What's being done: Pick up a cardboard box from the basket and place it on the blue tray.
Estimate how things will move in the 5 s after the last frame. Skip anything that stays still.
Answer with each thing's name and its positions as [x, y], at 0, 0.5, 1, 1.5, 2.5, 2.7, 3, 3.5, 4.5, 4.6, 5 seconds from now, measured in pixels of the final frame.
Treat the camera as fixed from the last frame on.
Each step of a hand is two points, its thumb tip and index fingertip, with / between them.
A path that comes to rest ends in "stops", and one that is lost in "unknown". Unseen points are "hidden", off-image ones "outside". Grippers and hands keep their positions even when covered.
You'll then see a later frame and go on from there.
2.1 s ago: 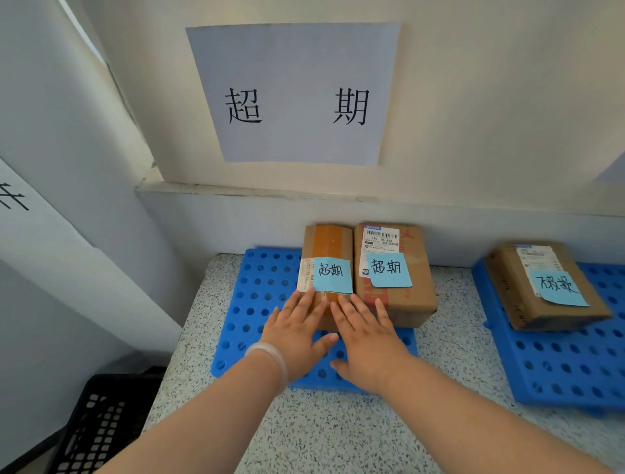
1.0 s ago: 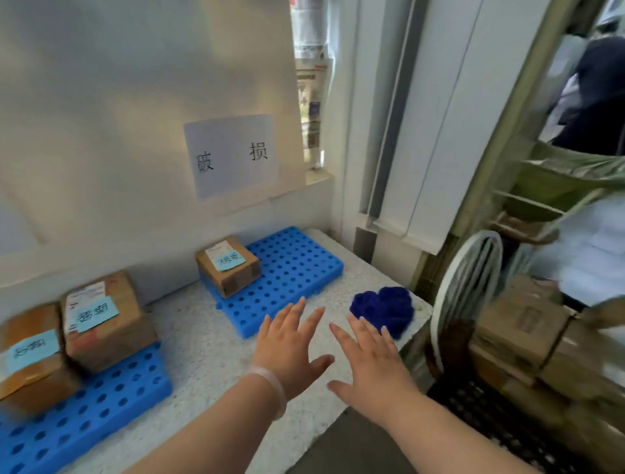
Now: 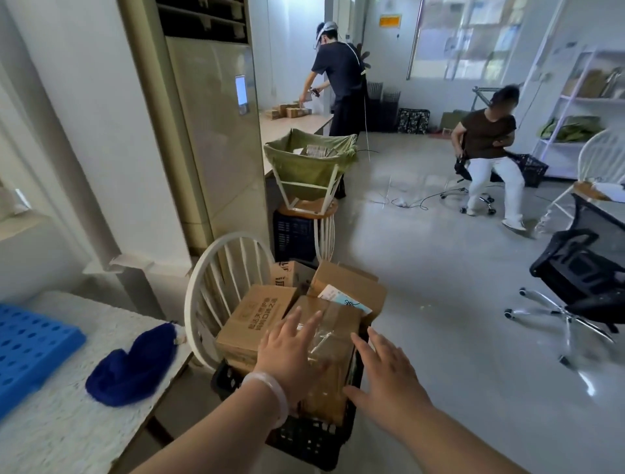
small flat cardboard box with 破损 note: [347, 292] [347, 292] [346, 290] [350, 237] [222, 322] [165, 336] outside outside outside outside outside
left hand: [334, 351]/[321, 303] [325, 288]/[320, 256] [320, 293]/[321, 261] [332, 247]/[311, 211] [242, 342]/[189, 299] [177, 356]/[116, 321] outside outside outside outside outside
right hand: [342, 380]/[355, 326] [341, 300]/[358, 266] [338, 292]/[344, 258] [352, 222]/[367, 210] [234, 326]/[230, 284] [168, 339]/[166, 294] outside outside outside outside outside

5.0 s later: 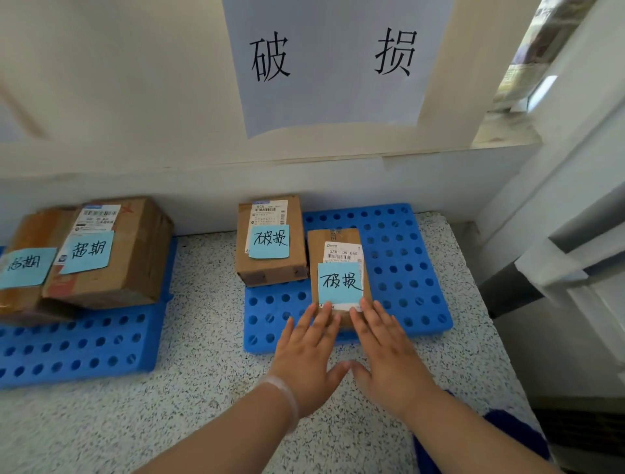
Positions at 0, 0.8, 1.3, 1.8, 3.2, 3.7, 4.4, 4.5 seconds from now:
small flat cardboard box with 破损 note: [338, 275] [328, 231] [329, 236] stops
left hand: [352, 360]/[338, 306] [332, 287]/[328, 253] [371, 366]/[368, 299] outside unknown
right hand: [346, 357]/[356, 305] [335, 298]/[340, 249] [357, 388]/[386, 314] outside unknown

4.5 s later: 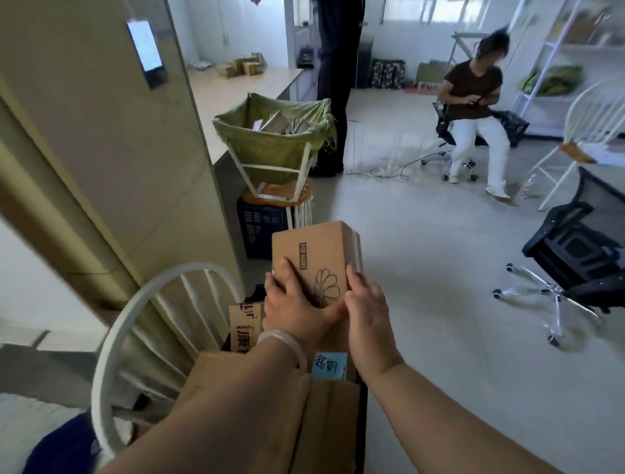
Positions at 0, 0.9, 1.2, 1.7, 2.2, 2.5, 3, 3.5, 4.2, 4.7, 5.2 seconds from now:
cardboard box with flower drawing and 超期 note: [316, 271] [332, 294] [310, 295] [307, 297] [277, 301] [271, 309] [191, 337] outside hidden hidden hidden
left hand: [346, 297]/[282, 256] [336, 306]/[283, 265] [346, 323]/[249, 269] [285, 304]/[243, 274] [318, 319]/[229, 286] [290, 335]/[219, 294] [183, 393]/[113, 355] outside unknown
right hand: [352, 285]/[348, 259] [366, 301]/[358, 272] [359, 347]/[340, 287] [330, 321]/[350, 278] [339, 366]/[310, 301] [314, 334]/[311, 286] [195, 385]/[201, 309] outside unknown

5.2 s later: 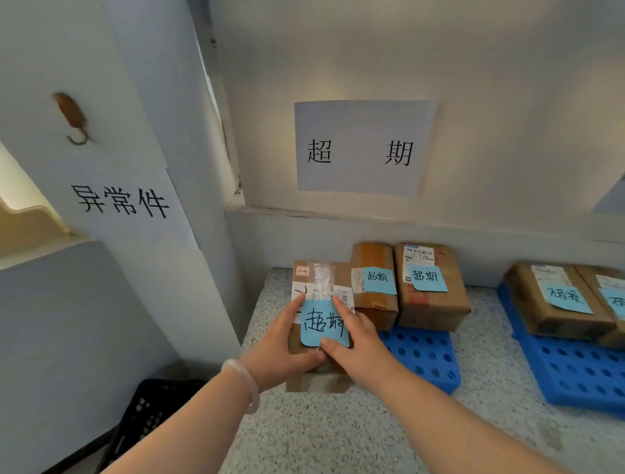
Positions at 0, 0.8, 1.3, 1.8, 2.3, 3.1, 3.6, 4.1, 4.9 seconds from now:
cardboard box with flower drawing and 超期 note: [321, 321] [326, 304] [324, 297] [334, 269] [333, 280] stops
left hand: [331, 356]/[308, 292] [318, 318]/[307, 282] [308, 345]/[306, 308] [325, 310]/[319, 274] [332, 337]/[327, 292] outside unknown
right hand: [320, 337]/[333, 294] [318, 310]/[335, 280] [320, 359]/[329, 317] [333, 324]/[341, 275] [337, 351]/[348, 298] outside unknown

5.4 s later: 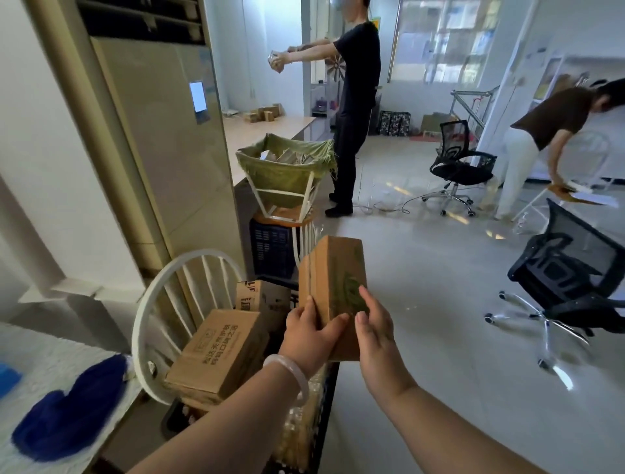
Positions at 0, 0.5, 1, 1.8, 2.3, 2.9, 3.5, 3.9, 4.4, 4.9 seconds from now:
wide taped cardboard box with green print and 超期 note: [332, 295] [320, 293] [323, 318] [59, 414] outside hidden hidden hidden hidden hidden
left hand: [349, 315]/[312, 293] [358, 332]/[283, 282] [308, 333]/[272, 297] outside unknown
right hand: [360, 311]/[359, 287] [350, 332]/[347, 292] [345, 332]/[361, 290] [48, 455]/[54, 376] outside unknown

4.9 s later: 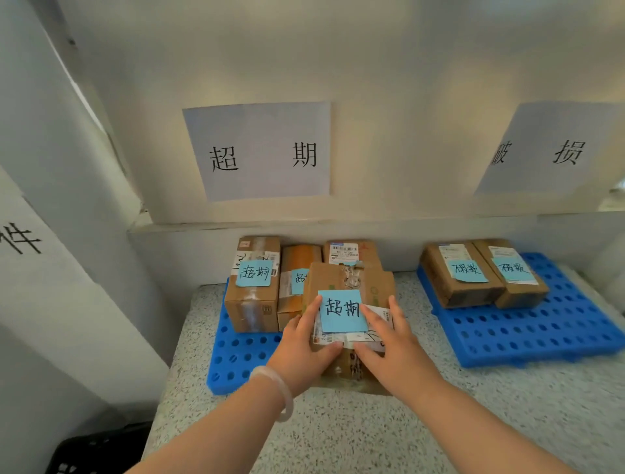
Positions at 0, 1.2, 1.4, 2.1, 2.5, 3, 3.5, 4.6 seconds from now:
wide taped cardboard box with green print and 超期 note: [349, 321] [353, 262] [352, 265] [352, 265] hidden hidden hidden hidden
left hand: [340, 340]/[318, 291] [354, 270]/[332, 236] [374, 296]/[357, 249] outside unknown
right hand: [353, 341]/[360, 302] [361, 270]/[367, 239] [367, 311]/[378, 267] outside unknown

